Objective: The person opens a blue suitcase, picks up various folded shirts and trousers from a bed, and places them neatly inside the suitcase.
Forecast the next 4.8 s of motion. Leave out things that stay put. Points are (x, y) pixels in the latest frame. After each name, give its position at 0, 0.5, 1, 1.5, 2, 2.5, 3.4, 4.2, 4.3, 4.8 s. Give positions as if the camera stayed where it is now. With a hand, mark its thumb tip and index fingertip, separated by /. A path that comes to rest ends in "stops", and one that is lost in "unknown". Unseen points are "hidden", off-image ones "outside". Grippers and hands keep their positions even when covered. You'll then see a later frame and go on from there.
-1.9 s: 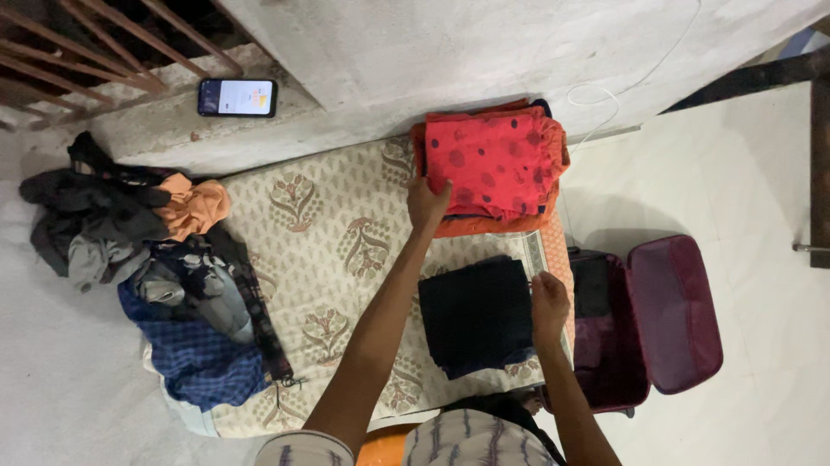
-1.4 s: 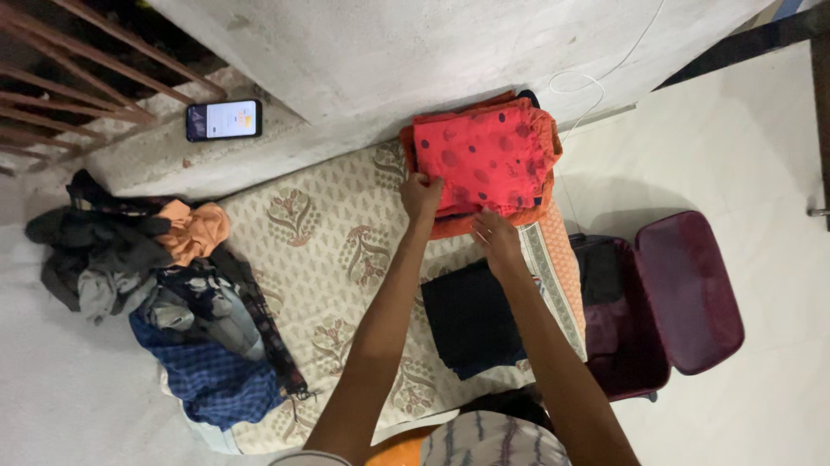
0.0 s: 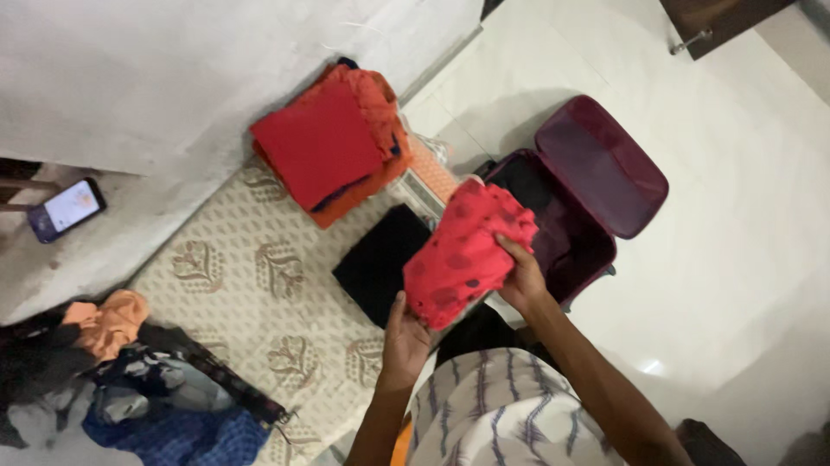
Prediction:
red polka-dot folded shirt: (467, 252) (676, 273) (667, 257) (636, 198) (549, 202) (540, 205) (522, 228) (536, 197) stops
left hand: (401, 298)/(416, 284) (639, 279)/(625, 264) (659, 236)/(645, 218) (607, 178)/(593, 166) (526, 189)/(519, 180) (510, 198)/(503, 189) (533, 241)/(498, 209) (606, 224)/(578, 205) (640, 230)/(612, 202) (690, 251)/(659, 227)
right hand: (502, 240)/(492, 226) (760, 285)/(729, 263) (759, 247)/(714, 248) (666, 199)/(665, 192) (574, 216)/(574, 210) (567, 206)/(569, 203) (541, 238)/(533, 214) (604, 255)/(607, 221) (623, 243)/(632, 212) (681, 244)/(671, 206)

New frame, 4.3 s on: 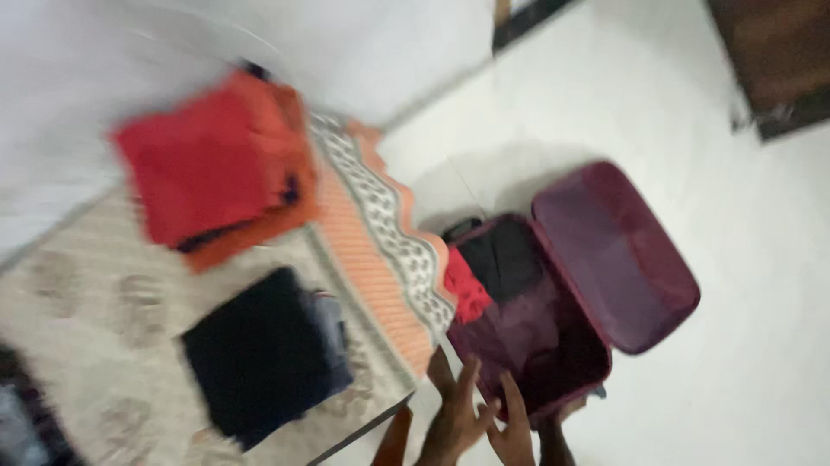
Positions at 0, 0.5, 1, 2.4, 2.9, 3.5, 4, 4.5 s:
plain red folded T-shirt: (195, 162) (195, 162) (195, 162) (195, 162) (174, 170) (179, 174) (95, 242) (88, 379)
left hand: (494, 405)/(471, 363) outside/(436, 448) outside (137, 282)/(156, 264) (166, 225)/(171, 231) (159, 218)/(168, 218) (27, 269)/(49, 249) (20, 422)/(41, 397)
right hand: (484, 408)/(504, 375) outside/(443, 434) outside (210, 221)/(231, 200) (245, 208)/(268, 209) (247, 213)/(256, 201) (150, 210)/(152, 207) (149, 336)/(153, 333)

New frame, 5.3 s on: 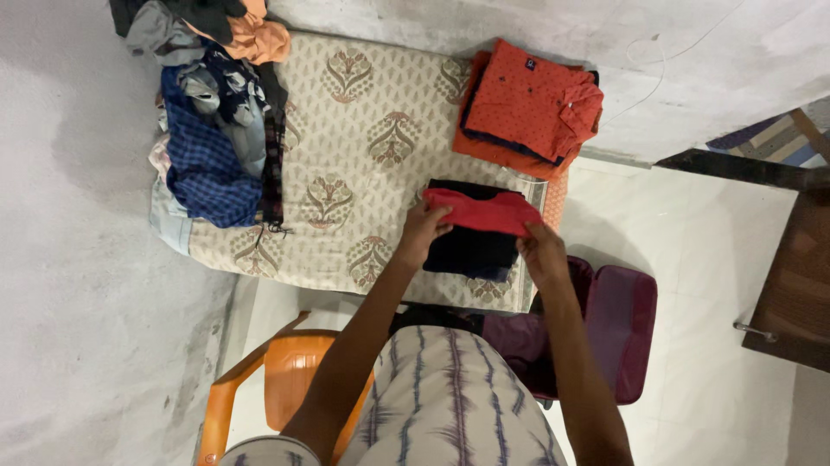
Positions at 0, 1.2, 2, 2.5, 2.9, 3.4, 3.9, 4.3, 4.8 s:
orange dotted collared shirt: (534, 104) (534, 104) (534, 104) (541, 96) (547, 86) (539, 150) (563, 271) (624, 351) (639, 375)
left hand: (447, 208)/(445, 200) (423, 247)/(411, 240) (477, 124)/(464, 117) (499, 93)/(483, 92) (514, 79)/(508, 71) (542, 132)/(537, 114) (520, 245)/(522, 221) (589, 308)/(598, 288) (623, 334)/(635, 313)
right hand: (532, 224)/(531, 223) (520, 262)/(515, 261) (551, 179)/(548, 180) (533, 165)/(530, 166) (521, 164)/(517, 161) (552, 154)/(537, 134) (648, 318)/(627, 282) (699, 431)/(685, 394) outside/(683, 428)

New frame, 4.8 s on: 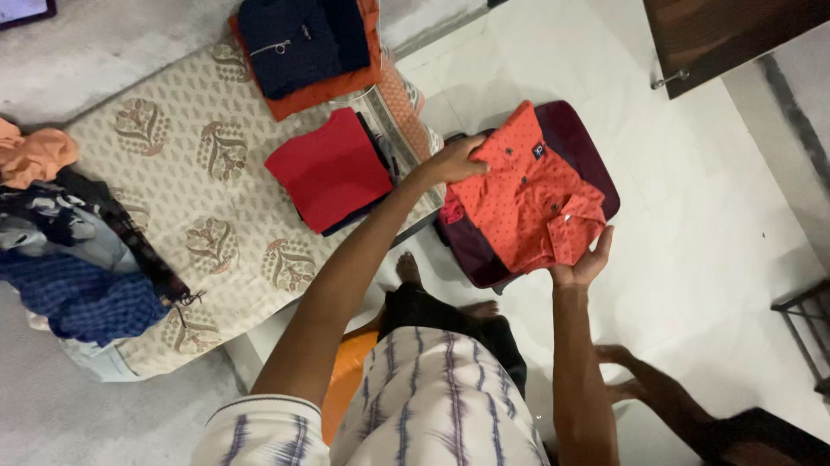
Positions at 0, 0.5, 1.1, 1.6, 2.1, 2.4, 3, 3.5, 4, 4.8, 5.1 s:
orange dotted collared shirt: (525, 192) (523, 197) (487, 161) (446, 160) (427, 160) (227, 300) stops
blue suitcase with maroon lining: (486, 246) (486, 246) (486, 246) (486, 246) (486, 246) (486, 246) (474, 147) (494, 151) (578, 239) (537, 226) (353, 266)
left hand: (490, 168)/(491, 143) (484, 178)/(482, 161) (453, 158)/(451, 154) (420, 168)/(412, 159) (410, 168)/(401, 155) (391, 164)/(368, 153) (379, 146)/(365, 139) (375, 149)/(366, 147) (483, 204)/(470, 206) (362, 249)/(344, 251) (182, 332)/(179, 341)
right hand: (612, 228)/(586, 205) (576, 199)/(564, 195) (520, 164)/(512, 162) (480, 169)/(475, 170) (526, 179)/(529, 175) (586, 162)/(607, 152) (568, 152)/(585, 151) (585, 168)/(600, 159) (679, 216)/(699, 215) (642, 128)/(665, 105) (512, 120)/(529, 92)

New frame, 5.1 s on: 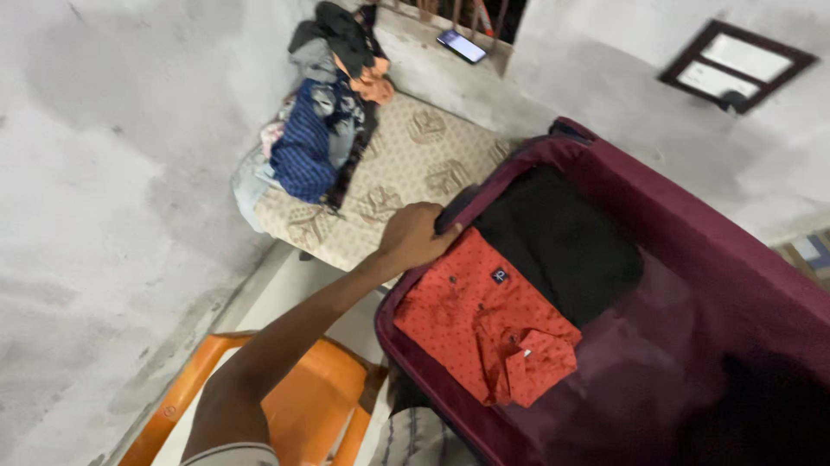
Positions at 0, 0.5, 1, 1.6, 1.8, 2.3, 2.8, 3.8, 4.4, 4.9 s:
blue suitcase with maroon lining: (610, 330) (479, 227) (411, 167) (366, 143) (365, 155) (359, 148) (375, 170) (355, 107) (368, 157) (362, 139)
left hand: (460, 227)/(438, 227) (315, 128)/(296, 132) (267, 85)/(249, 96) (257, 84)/(244, 92) (257, 96)/(248, 99) (263, 71)/(247, 77) (329, 43)/(322, 51) outside (317, 52)/(318, 48) (320, 28)/(324, 23)
right hand: (736, 407)/(764, 410) (631, 285)/(654, 283) (540, 183)/(562, 182) (457, 164)/(469, 163) (455, 187)/(468, 186) (476, 167)/(478, 187) (481, 121)/(478, 128) (475, 77)/(491, 69) (480, 119)/(489, 114) (485, 83)/(492, 80)

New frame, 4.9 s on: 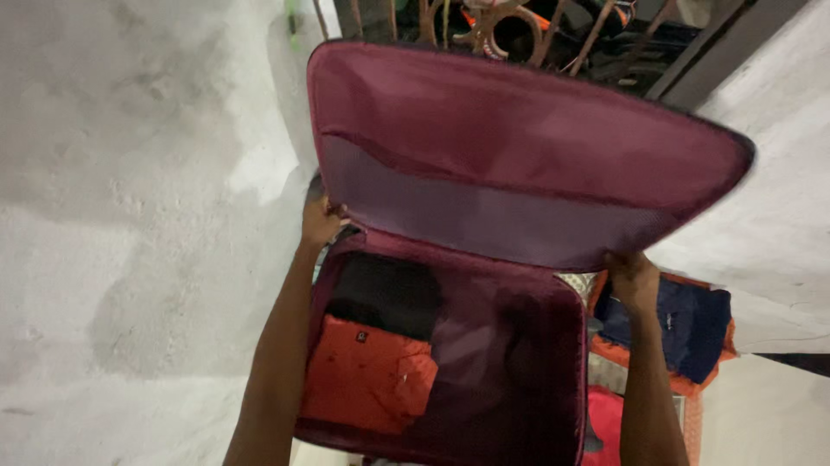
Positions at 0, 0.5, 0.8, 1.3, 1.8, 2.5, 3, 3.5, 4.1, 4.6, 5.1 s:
blue suitcase with maroon lining: (447, 352) (443, 358) (443, 364) (457, 366) (462, 360) stops
left hand: (344, 209)/(344, 197) (340, 206)/(338, 192) (336, 237)/(326, 222) (310, 374)/(293, 352) (350, 435)/(367, 358) (346, 396)/(361, 356) (426, 456)/(422, 409) outside outside/(586, 457) outside/(653, 434) (674, 331)/(639, 304)
right hand: (609, 256)/(616, 246) (593, 245)/(602, 232) (587, 292)/(603, 279) (574, 419)/(602, 410) (404, 412)/(412, 380) (403, 422)/(398, 378) (457, 459)/(475, 418) outside outside outside outside/(677, 451)

